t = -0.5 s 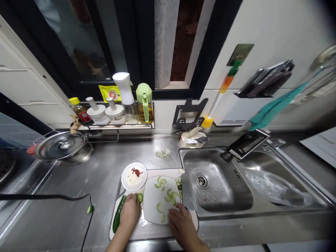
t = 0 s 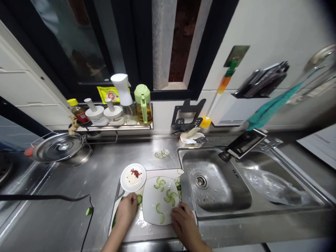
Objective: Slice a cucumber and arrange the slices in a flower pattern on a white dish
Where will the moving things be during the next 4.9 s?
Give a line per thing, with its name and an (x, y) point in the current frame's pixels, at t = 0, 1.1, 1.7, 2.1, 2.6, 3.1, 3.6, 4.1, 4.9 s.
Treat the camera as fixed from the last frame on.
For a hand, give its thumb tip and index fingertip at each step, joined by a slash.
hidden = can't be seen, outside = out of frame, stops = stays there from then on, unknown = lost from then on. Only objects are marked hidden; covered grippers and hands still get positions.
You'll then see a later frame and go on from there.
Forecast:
thin cucumber slice: (137, 199) (159, 202) (157, 206) (157, 213) (158, 214) (157, 214) (158, 214) (158, 215) (156, 216)
left hand: (134, 199)/(136, 202) (157, 195)/(156, 200) (155, 206)/(153, 205) (153, 215)/(155, 213) (153, 216)/(157, 214) (153, 216)/(157, 214) (153, 216)/(156, 214) (153, 216)/(156, 217) (135, 199)/(137, 196)
right hand: (174, 217)/(170, 217) (162, 201)/(160, 203) (167, 204)/(164, 204) (165, 204)/(164, 207) (164, 203)/(164, 207) (163, 204)/(164, 207) (163, 205)/(163, 207) (165, 206)/(163, 208) (171, 221)/(170, 225)

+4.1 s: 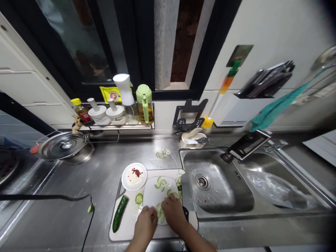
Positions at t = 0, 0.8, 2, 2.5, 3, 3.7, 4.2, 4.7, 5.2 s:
thin cucumber slice: hidden (139, 197) (149, 199) (151, 200) (151, 198) stops
left hand: (153, 216)/(157, 217) (136, 198)/(138, 196) (147, 192)/(146, 201) (151, 195)/(149, 194) (147, 198)/(147, 201) (143, 198)/(144, 196) (143, 198)/(145, 197) (143, 198)/(144, 195) (145, 199)/(147, 196)
right hand: (165, 206)/(164, 208) (171, 221)/(171, 225) (154, 197)/(153, 200) (155, 201)/(156, 203) (157, 197)/(156, 197) (153, 191)/(153, 194) (156, 201)/(152, 196) stops

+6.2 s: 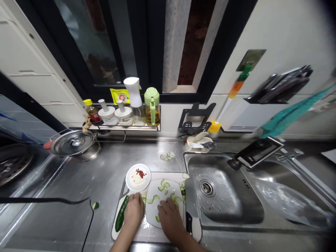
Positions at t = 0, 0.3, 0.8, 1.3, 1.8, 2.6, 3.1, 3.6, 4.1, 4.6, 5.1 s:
thin cucumber slice: hidden (141, 203) (141, 207) (142, 206) (147, 206) (153, 202) stops
left hand: (139, 200)/(140, 201) (137, 202)/(138, 205) (138, 206)/(139, 202) (142, 199)/(142, 207) (147, 203)/(147, 201) (147, 196)/(150, 196) (148, 195)/(151, 195) (149, 193)/(151, 196) (148, 193)/(150, 195) (134, 178)/(136, 178) (135, 174)/(137, 176)
right hand: (159, 212)/(158, 207) (157, 212)/(155, 212) (146, 206)/(143, 207) (147, 210)/(145, 210) (155, 212)/(152, 211) (159, 203)/(156, 205) (160, 203)/(156, 205) (159, 203)/(155, 204) (160, 204)/(157, 205) (179, 215)/(175, 215) (179, 217)/(175, 217)

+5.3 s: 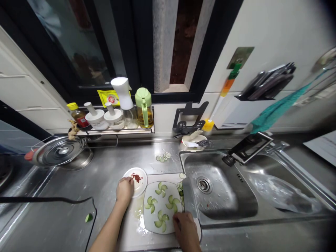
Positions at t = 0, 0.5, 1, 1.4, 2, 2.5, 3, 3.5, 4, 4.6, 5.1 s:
left hand: (131, 179)/(133, 181) (144, 202)/(146, 204) (150, 206)/(151, 209) (149, 206)/(151, 208) (149, 206)/(151, 208) (149, 207)/(151, 210) (135, 194)/(137, 195) (134, 181)/(136, 182) (134, 181)/(136, 183) (132, 182)/(135, 182) (147, 186)/(149, 186)
right hand: (177, 220)/(173, 221) (171, 216)/(168, 219) (160, 212)/(155, 211) (157, 211)/(151, 206) (156, 209)/(152, 206) (157, 209)/(152, 206) (163, 209)/(158, 206) (167, 212)/(162, 209) (167, 212)/(162, 211) (169, 212)/(164, 211) (170, 208)/(166, 207)

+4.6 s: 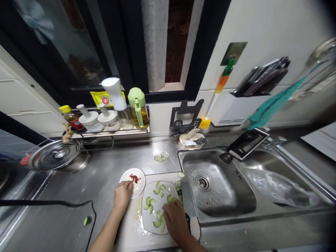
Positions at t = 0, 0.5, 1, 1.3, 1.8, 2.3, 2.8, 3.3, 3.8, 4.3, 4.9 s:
left hand: (130, 183)/(133, 183) (145, 186)/(147, 186) (158, 190)/(160, 191) (158, 189)/(159, 191) (158, 188)/(160, 190) (153, 189)/(155, 188) (132, 180)/(134, 182) (132, 179)/(133, 184) (145, 191)/(147, 191) (169, 204)/(171, 209) (169, 205)/(171, 210)
right hand: (167, 212)/(163, 211) (168, 208)/(164, 207) (167, 198)/(161, 192) (165, 197)/(160, 191) (166, 195)/(161, 191) (167, 195)/(162, 190) (166, 200)/(161, 197) (167, 202)/(162, 199) (179, 206)/(173, 203) (180, 214)/(174, 211) (178, 210)/(172, 207)

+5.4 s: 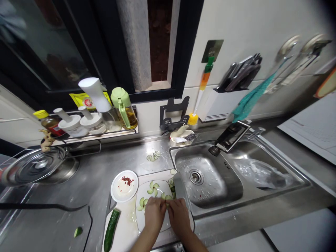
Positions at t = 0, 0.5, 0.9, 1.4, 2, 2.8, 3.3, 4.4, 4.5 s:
left hand: (162, 202)/(164, 207) (161, 202)/(163, 207) (142, 195)/(144, 197) (123, 185)/(125, 187) (123, 185)/(126, 187) (152, 219)/(153, 226) (152, 219)/(154, 225) stops
right hand: (171, 206)/(166, 203) (172, 206)/(166, 203) (173, 204)/(168, 202) (168, 204)/(164, 203) (169, 204)/(164, 203) (164, 222)/(158, 220) stops

